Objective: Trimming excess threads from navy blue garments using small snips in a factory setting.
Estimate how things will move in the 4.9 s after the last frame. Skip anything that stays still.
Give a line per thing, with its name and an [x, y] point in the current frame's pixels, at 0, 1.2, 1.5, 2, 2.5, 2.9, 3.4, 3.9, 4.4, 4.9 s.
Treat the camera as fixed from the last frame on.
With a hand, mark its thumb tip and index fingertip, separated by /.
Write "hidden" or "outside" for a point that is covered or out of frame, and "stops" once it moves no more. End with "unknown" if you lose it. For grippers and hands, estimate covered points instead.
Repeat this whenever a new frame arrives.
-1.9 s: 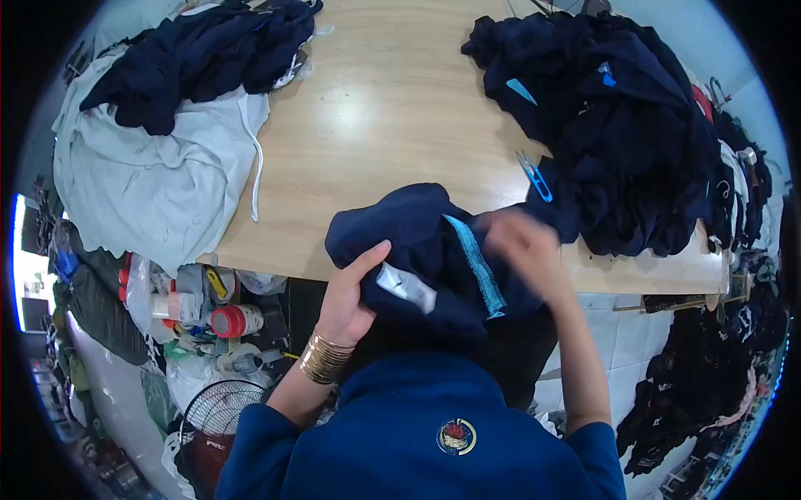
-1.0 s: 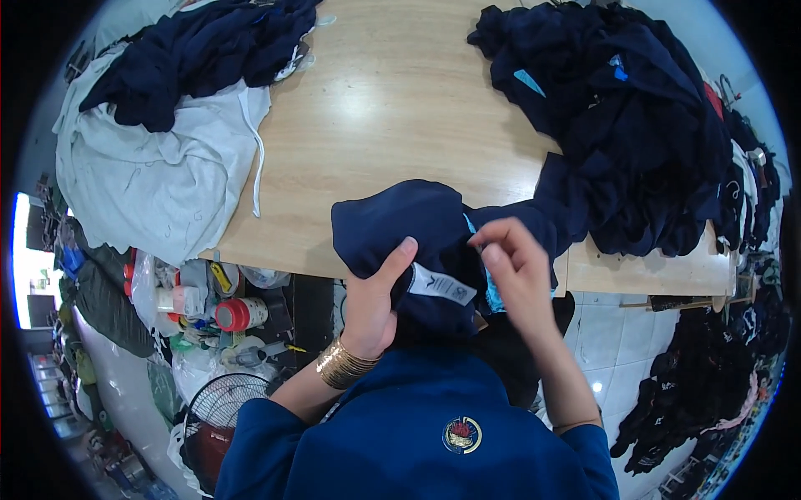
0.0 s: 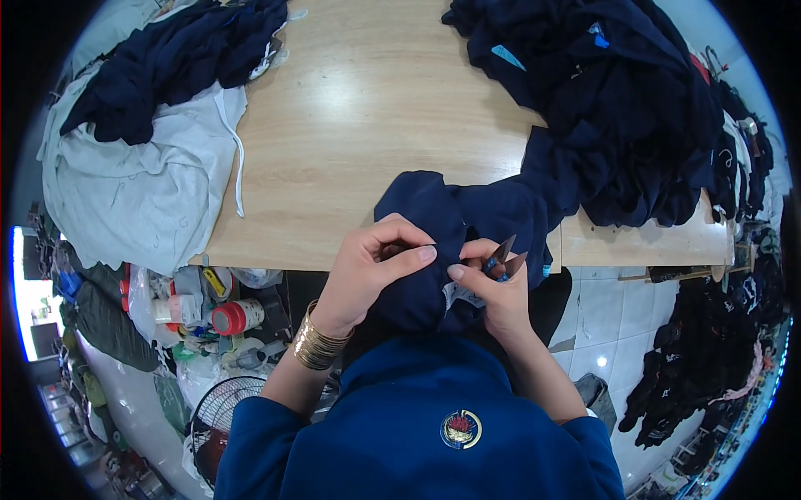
blue thread snips: [499, 260] [479, 264] [477, 264] [513, 140] [524, 135] stops
navy shorts with light blue trim: [453, 235] [457, 232] [458, 232] [469, 240] [446, 227] [525, 257] [642, 386] [636, 380] [616, 390] [630, 318]
left hand: [430, 255]/[430, 252] [440, 252]/[444, 252] [439, 253]/[443, 253] [430, 229]/[431, 234] [356, 181]/[371, 175] [479, 263]/[488, 212] [610, 371]/[625, 349] [652, 386]/[644, 361] [633, 464]/[620, 446] [583, 311]/[615, 286]
right hand: [451, 269]/[456, 255] [469, 275]/[489, 258] [468, 275]/[487, 261] [510, 149]/[518, 132] [394, 273]/[406, 252] [611, 245]/[594, 233] [714, 349]/[708, 335] [705, 367]/[699, 365] [629, 339]/[632, 322] [615, 335]/[620, 320]

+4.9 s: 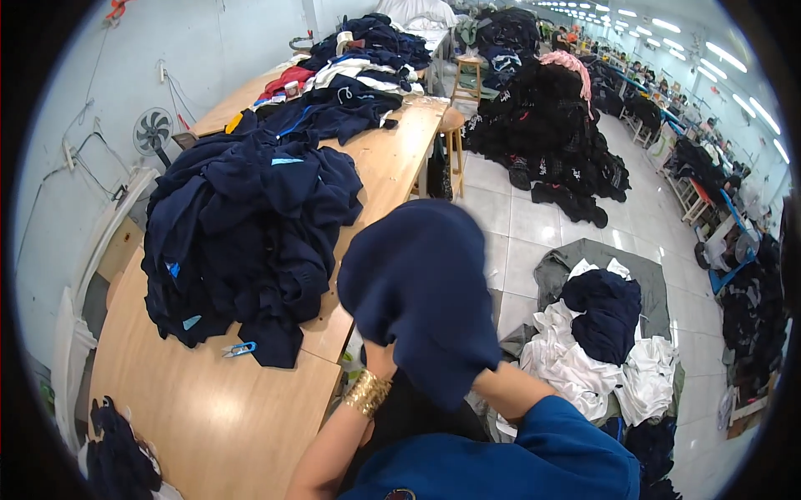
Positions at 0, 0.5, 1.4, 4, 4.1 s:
navy shorts with light blue trim: [419, 294] [420, 339] [437, 292] hidden [118, 492]
left hand: [403, 338]/[383, 306] [408, 307]/[428, 316] [409, 308]/[406, 290] unknown
right hand: [419, 324]/[413, 310] [446, 337]/[436, 333] [420, 348]/[425, 288] [258, 299]/[256, 299] [261, 299]/[259, 298]

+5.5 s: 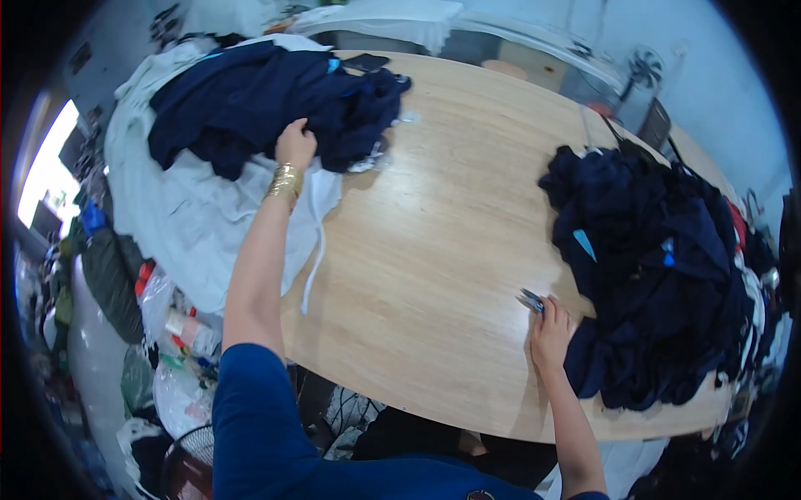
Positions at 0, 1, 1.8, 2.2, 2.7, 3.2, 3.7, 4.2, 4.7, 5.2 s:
blue thread snips: [533, 302] [690, 275] [705, 275] [659, 399] hidden [674, 347] [564, 373] [524, 360] [563, 405] [533, 423]
navy shorts with light blue trim: [248, 102] [270, 114] stops
navy shorts with light blue trim: hidden [687, 260] [660, 279] [616, 353] [675, 430] [488, 318] [435, 326] [430, 320] [440, 345] [446, 361]
left hand: [310, 132]/[303, 116] [398, 337]/[408, 316] [623, 209]/[621, 199] [556, 338]/[572, 315] [585, 343]/[580, 337] [365, 149]/[363, 135] [453, 377]/[463, 367] [491, 368]/[499, 358] [482, 378]/[492, 367] [476, 405]/[480, 394]
right hand: [540, 315]/[544, 299] [672, 272]/[691, 256] [698, 266]/[705, 251] [645, 381]/[653, 381] unknown

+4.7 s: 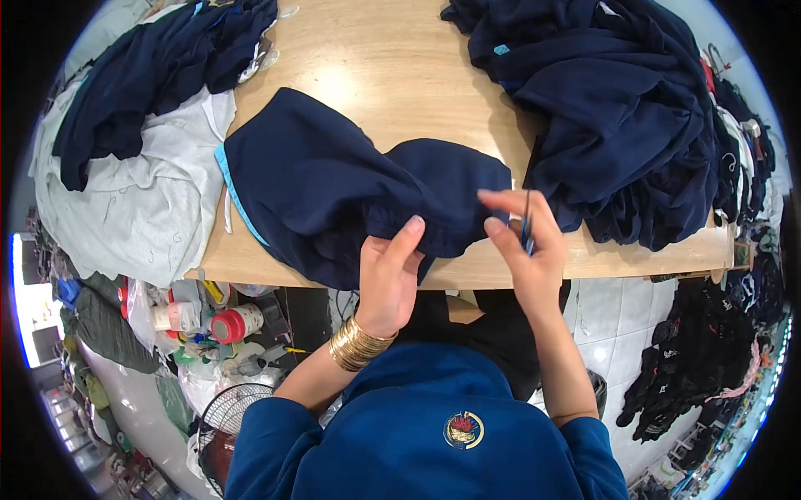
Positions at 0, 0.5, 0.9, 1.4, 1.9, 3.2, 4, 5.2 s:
blue thread snips: [527, 227] [492, 257] [483, 276] [476, 285] [511, 281] [522, 283] [505, 289] [565, 249]
navy shorts with light blue trim: [350, 194] [350, 206] [355, 225] [357, 227] [360, 229] [400, 220] [404, 221] [433, 246]
left hand: [414, 219]/[427, 204] [409, 251]/[412, 237] [414, 267]/[417, 261] unknown
right hand: [482, 227]/[482, 204] [455, 262]/[468, 245] [466, 292]/[489, 262] [460, 298]/[485, 271] [482, 303]/[511, 274] [490, 288]/[509, 268] [487, 295]/[513, 279] [536, 277]/[527, 266]

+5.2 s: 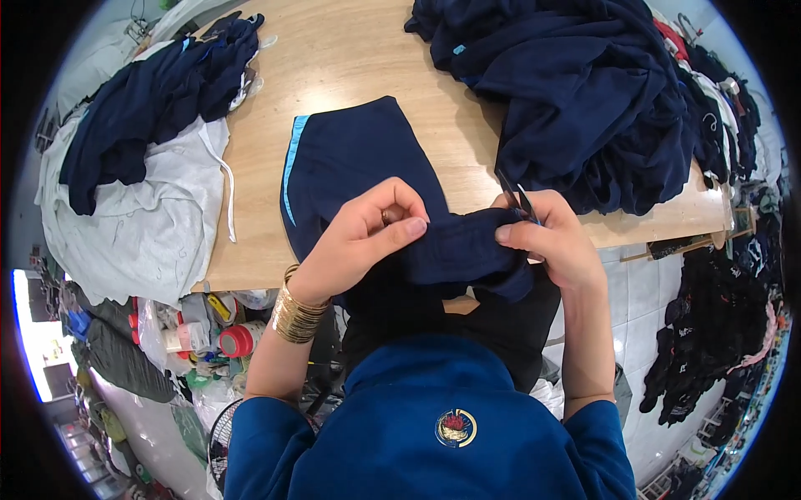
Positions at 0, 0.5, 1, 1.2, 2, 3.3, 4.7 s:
blue thread snips: [519, 204] [521, 200] [521, 202] [511, 212] [492, 254] [625, 182] [571, 153]
navy shorts with light blue trim: [394, 219] [399, 223] [400, 222] [393, 213] [394, 206] [428, 218] [421, 226]
left hand: [418, 229]/[425, 216] [415, 218]/[435, 200] [434, 248]/[445, 232] [435, 239]/[441, 228] [444, 244]/[447, 251] [306, 230]/[328, 221] [271, 201]/[292, 175]
right hand: [495, 233]/[486, 226] [492, 230]/[485, 218] [491, 232]/[484, 222] [489, 227]/[499, 199] [478, 267]/[510, 246] [604, 182]/[597, 176] [552, 165]/[525, 163]

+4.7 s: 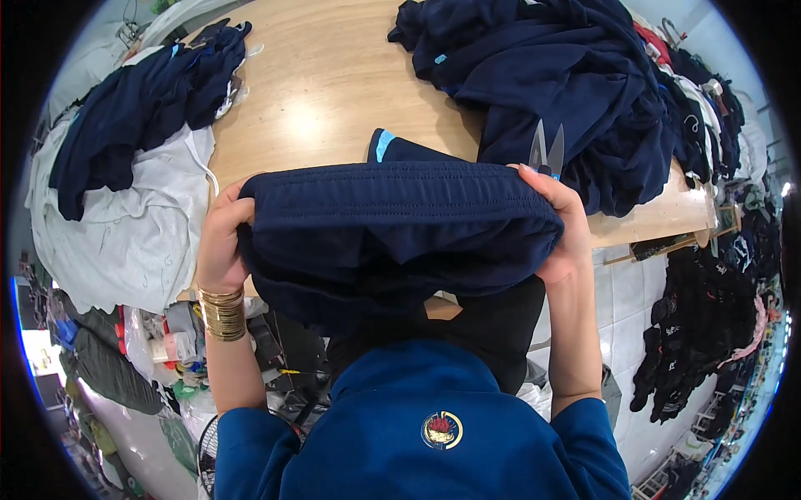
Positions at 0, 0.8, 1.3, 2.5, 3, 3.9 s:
blue thread snips: [546, 157] [501, 171] [499, 189] [509, 264] [510, 264] [504, 270]
navy shorts with light blue trim: [400, 231] [420, 236] [415, 228] [429, 232] stops
left hand: [256, 209]/[276, 184] [389, 226]/[394, 190] [434, 239]/[451, 239] [444, 234]/[462, 230] stops
right hand: [528, 170]/[501, 169] [477, 188]/[469, 192] [460, 202]/[456, 198] [500, 270]/[521, 252] [498, 268]/[519, 251] [495, 278]/[518, 261]

